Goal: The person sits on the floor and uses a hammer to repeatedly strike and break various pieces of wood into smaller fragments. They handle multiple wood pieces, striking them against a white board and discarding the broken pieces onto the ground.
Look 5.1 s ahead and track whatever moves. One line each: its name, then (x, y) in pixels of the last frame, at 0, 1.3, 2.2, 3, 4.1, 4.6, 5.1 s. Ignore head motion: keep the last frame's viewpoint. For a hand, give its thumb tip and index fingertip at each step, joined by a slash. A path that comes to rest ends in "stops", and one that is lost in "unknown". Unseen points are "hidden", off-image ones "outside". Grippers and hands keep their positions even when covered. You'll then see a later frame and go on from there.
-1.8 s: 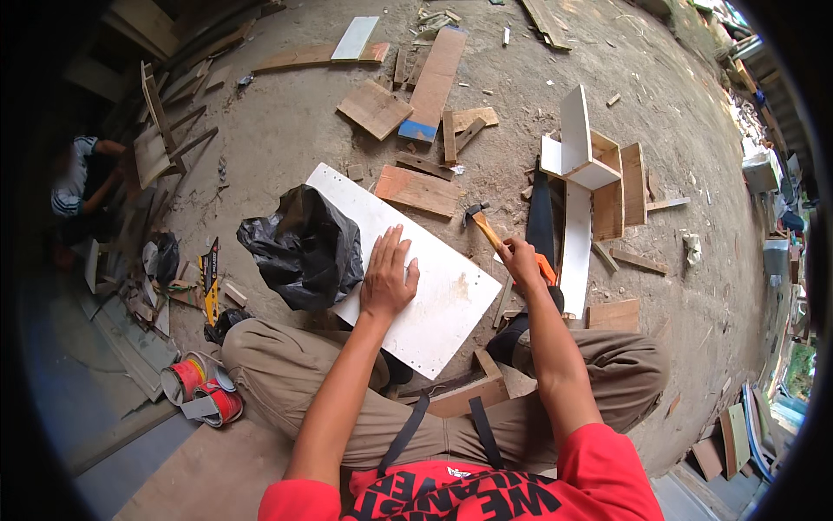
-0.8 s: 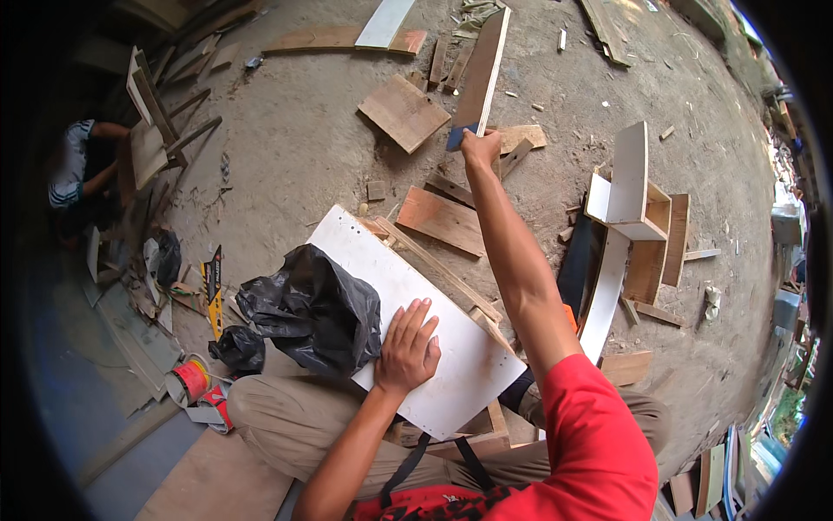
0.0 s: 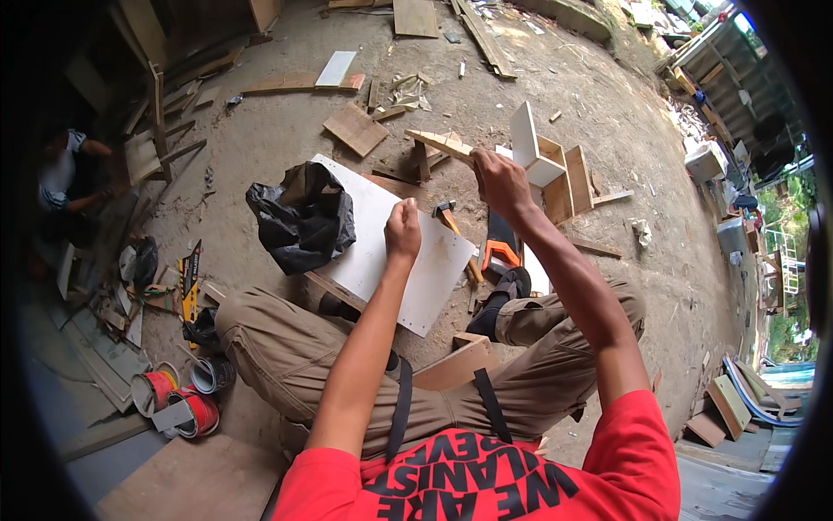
claw hammer with wooden handle: (458, 237) (458, 241) (540, 218) (500, 267) (484, 274) (493, 266) (483, 267)
long plywood plank with blue end: (446, 146) (441, 199) (464, 189) (477, 170) hidden (474, 175) (473, 175)
left hand: (411, 199)/(412, 199) (403, 281)/(376, 258) (427, 245)/(403, 225) (427, 255)/(404, 232) unknown
right hand: (479, 165)/(478, 160) (462, 264)/(475, 256) (528, 247)/(515, 264) (479, 291)/(480, 305) (482, 298)/(465, 313) (486, 296)/(471, 307) (477, 295)/(466, 308)

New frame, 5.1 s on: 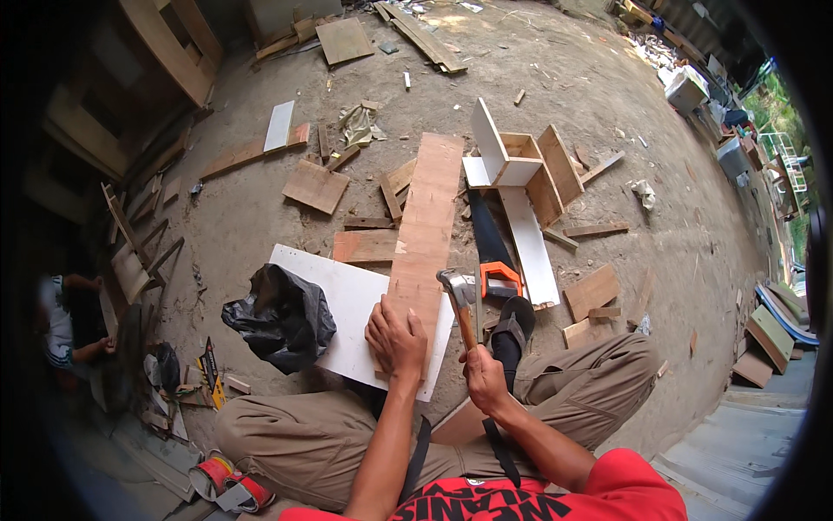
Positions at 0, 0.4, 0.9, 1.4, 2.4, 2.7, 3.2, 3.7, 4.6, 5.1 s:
claw hammer with wooden handle: (466, 326) (473, 318) (465, 321) (471, 320) (466, 320) (449, 311) (460, 309) (456, 314) (435, 303) (443, 304)
right hand: (469, 351)/(464, 361) (478, 347)/(468, 356) (474, 343)/(469, 358) (475, 343)/(471, 358) (472, 342)/(469, 356) (455, 336)/(459, 344) (466, 334)/(467, 344) (461, 340)/(465, 350) (442, 325)/(448, 340) (450, 328)/(452, 347)

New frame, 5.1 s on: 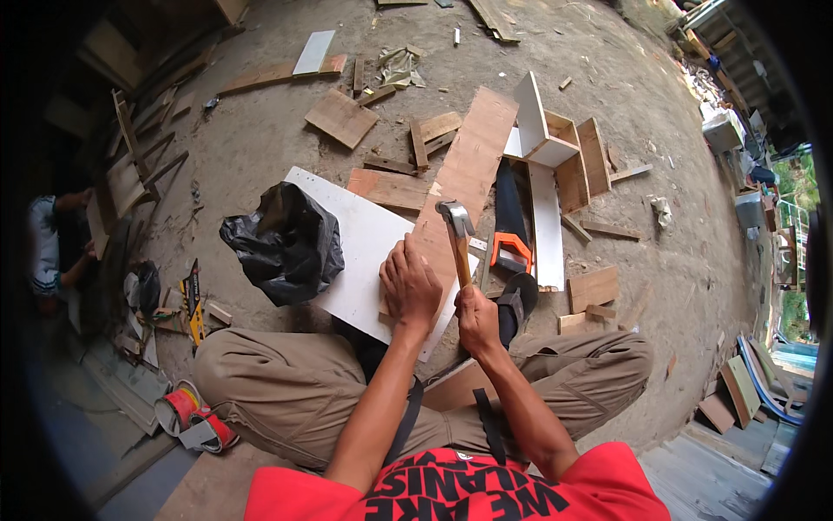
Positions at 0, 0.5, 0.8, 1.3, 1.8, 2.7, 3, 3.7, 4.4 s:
claw hammer with wooden handle: (462, 260) (472, 259) (464, 258) (446, 265) (476, 258) (444, 268) (458, 271) (455, 260) (483, 275)
right hand: (466, 287)/(460, 307) (469, 286)/(462, 304) (464, 285)/(459, 304) (458, 290)/(459, 307) (475, 284)/(467, 305) (452, 297)/(456, 313) (457, 297)/(460, 311) (460, 285)/(460, 305) (482, 301)/(472, 320)

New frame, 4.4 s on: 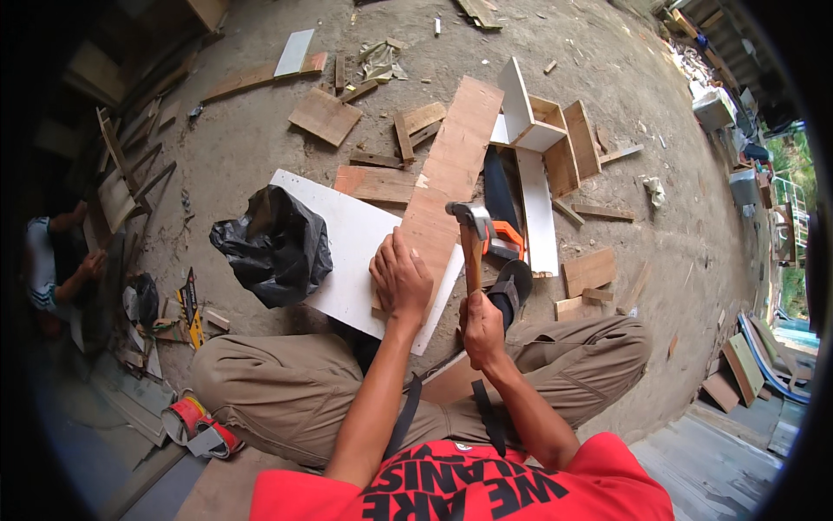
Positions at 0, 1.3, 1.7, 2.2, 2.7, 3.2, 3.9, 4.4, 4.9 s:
claw hammer with wooden handle: (472, 266) (438, 240) (504, 220) (490, 202) (419, 322) (489, 326) (487, 338) (482, 347) (459, 334)
long plywood plank with blue end: (448, 178) (449, 179) (443, 186) (354, 137) (298, 114) (460, 177) (456, 172) (444, 153) (422, 149)
left hand: (413, 253)/(394, 228) (416, 251)/(387, 224) (445, 266)/(401, 217) (345, 202)/(368, 175) (263, 270)/(277, 189) (328, 317)/(358, 231) (348, 309)/(371, 201) (323, 295)/(358, 217) (313, 266)/(345, 208)
right hand: (472, 293)/(464, 312) (442, 262)/(446, 285) (492, 241)/(486, 262) (475, 229)/(480, 217) (443, 344)/(429, 343) (532, 335)/(482, 333) (541, 371)/(489, 354) (521, 354)/(490, 372) (484, 347)/(455, 358)

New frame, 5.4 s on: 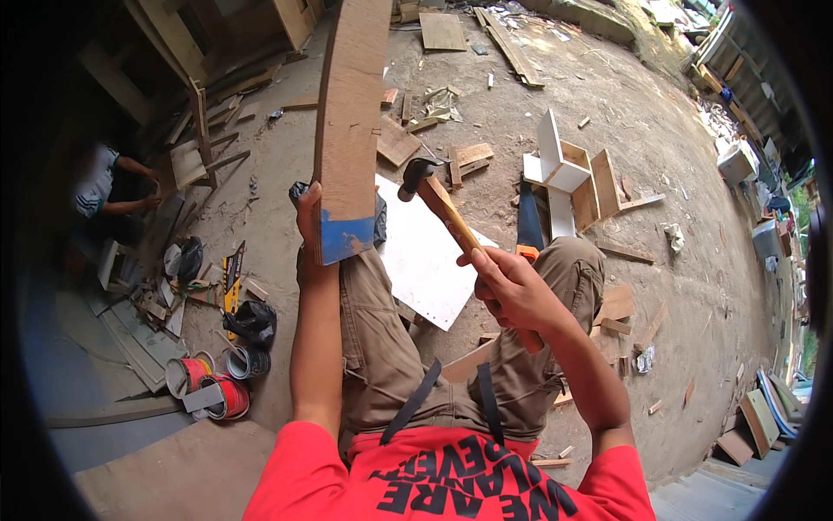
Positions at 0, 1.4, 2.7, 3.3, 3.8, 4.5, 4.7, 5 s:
claw hammer with wooden handle: (463, 236) (374, 200) (495, 243) (497, 244) (505, 236) (474, 267) (461, 261) (427, 236)
long plywood plank with blue end: (350, 115) (280, 151) (447, 133) (449, 132) (450, 138) (461, 139) (443, 131) (332, 123)
left hand: (304, 186)/(340, 166) (254, 220)/(294, 155) (363, 250)/(403, 186) (361, 251)/(400, 196) (368, 242)/(406, 191) (360, 225)/(407, 197) (356, 214)/(396, 186) (310, 188)/(335, 170)
right hand: (472, 253)/(457, 268) (384, 219)/(392, 204) (520, 235)/(504, 271) (517, 235)/(504, 270) (524, 233)/(513, 265) (483, 286)/(468, 294) (466, 283)/(450, 294) (428, 262)/(422, 262)

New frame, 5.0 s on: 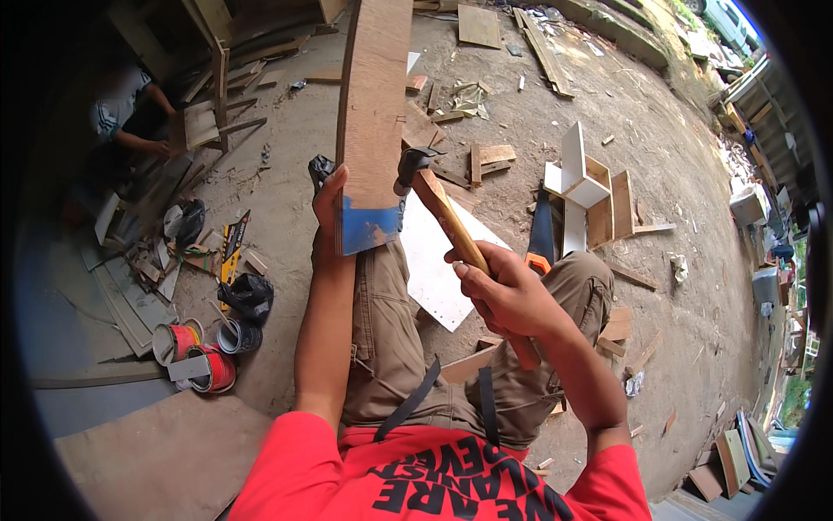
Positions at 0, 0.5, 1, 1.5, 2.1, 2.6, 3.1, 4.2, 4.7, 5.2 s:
claw hammer with wooden handle: (459, 237) (400, 177) (389, 182) (387, 178) (385, 179) (497, 224) (523, 252) (499, 277) (482, 246) (462, 224)
long plywood plank with blue end: (372, 102) (264, 131) (283, 125) (297, 112) (289, 103) (366, 109) (478, 141) (506, 140) (383, 94) (335, 127)
left hand: (338, 166)/(367, 152) (248, 197)/(281, 164) (256, 193)/(297, 154) (264, 186)/(305, 136) (264, 191)/(309, 142) (319, 194)/(359, 165) (366, 235)/(414, 194) (367, 232)/(419, 192) (344, 162)/(380, 149) (291, 177)/(331, 155)
right hand: (458, 264)/(449, 263) (405, 200)/(416, 196) (400, 205)/(405, 193) (399, 202)/(402, 195) (390, 197)/(401, 189) (498, 216)/(483, 235) (531, 238)/(500, 264) (509, 292)/(476, 284) (476, 278)/(463, 258) (454, 237)/(467, 238)

